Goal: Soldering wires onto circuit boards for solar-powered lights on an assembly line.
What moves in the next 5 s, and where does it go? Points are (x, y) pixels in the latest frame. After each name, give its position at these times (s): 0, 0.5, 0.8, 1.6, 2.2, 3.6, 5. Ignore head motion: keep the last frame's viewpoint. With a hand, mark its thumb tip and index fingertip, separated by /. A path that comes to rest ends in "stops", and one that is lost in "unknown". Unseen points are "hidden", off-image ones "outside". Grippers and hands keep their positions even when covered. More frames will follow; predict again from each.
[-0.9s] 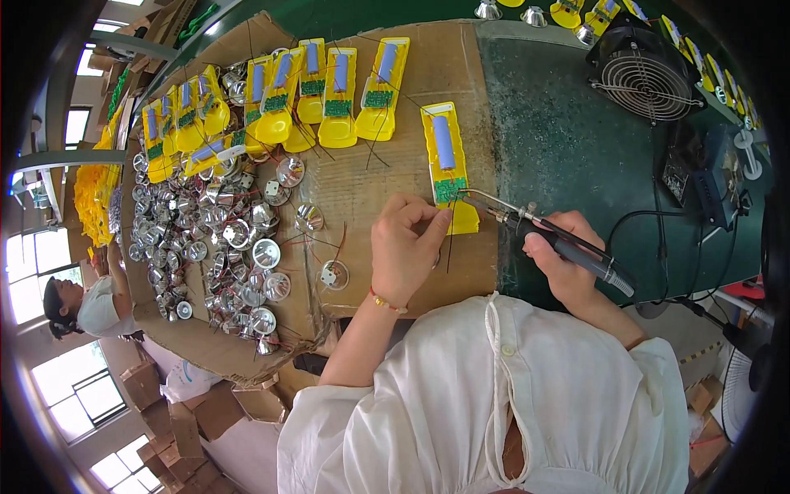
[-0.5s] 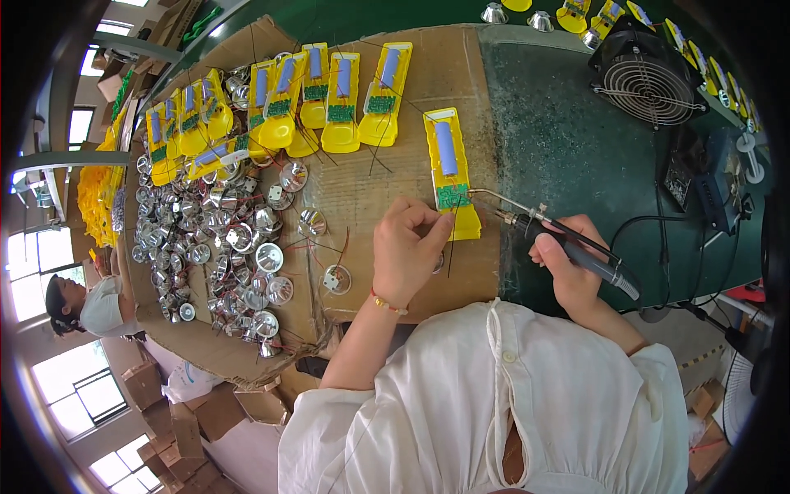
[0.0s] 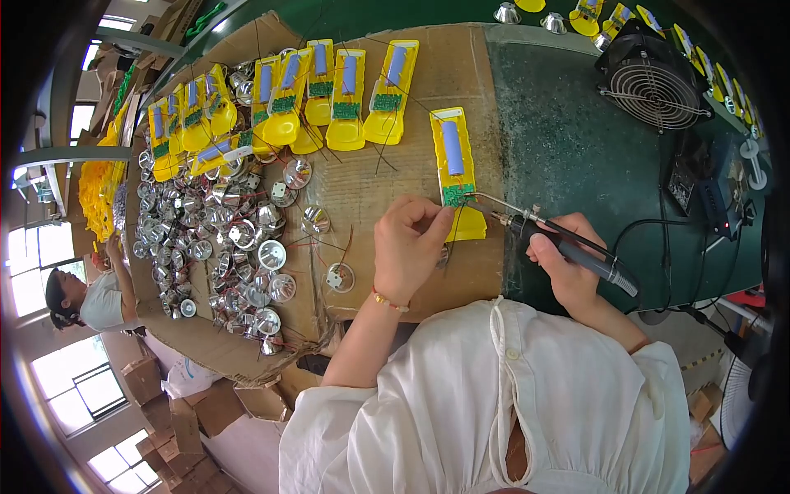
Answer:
soldering iron with solder feeder: (565, 247) (568, 243) (576, 246) (597, 225) (607, 217) (560, 250) (565, 256)
silver LED reflector with wires: (442, 257) (443, 256) (443, 255) (435, 18) stops
left hand: (449, 208)/(442, 214) (449, 206)/(440, 217) (446, 205)/(437, 215) (438, 7)/outside (389, 210)/(355, 193) (440, 222)/(434, 225) (441, 225)/(436, 224)
right hand: (537, 235)/(543, 229) (537, 228)/(541, 224) (549, 231)/(554, 224) (582, 214)/(586, 214) (598, 207)/(597, 202) (528, 239)/(537, 233) (531, 242)/(537, 235)

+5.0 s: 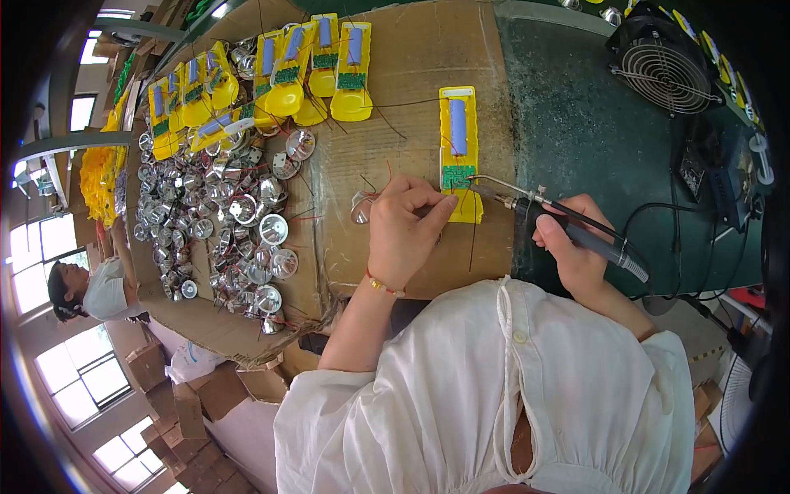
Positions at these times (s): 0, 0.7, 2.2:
soldering iron with solder feeder: (576, 232) (575, 235) (606, 212)
silver LED reflector with wires: hidden (436, 237) (449, 27)
left hand: (449, 198)/(443, 197) (452, 197)/(443, 199) (369, 41)/(346, 49)
right hand: (542, 217)/(548, 210) (542, 220)/(549, 211) (588, 194)/(593, 193)

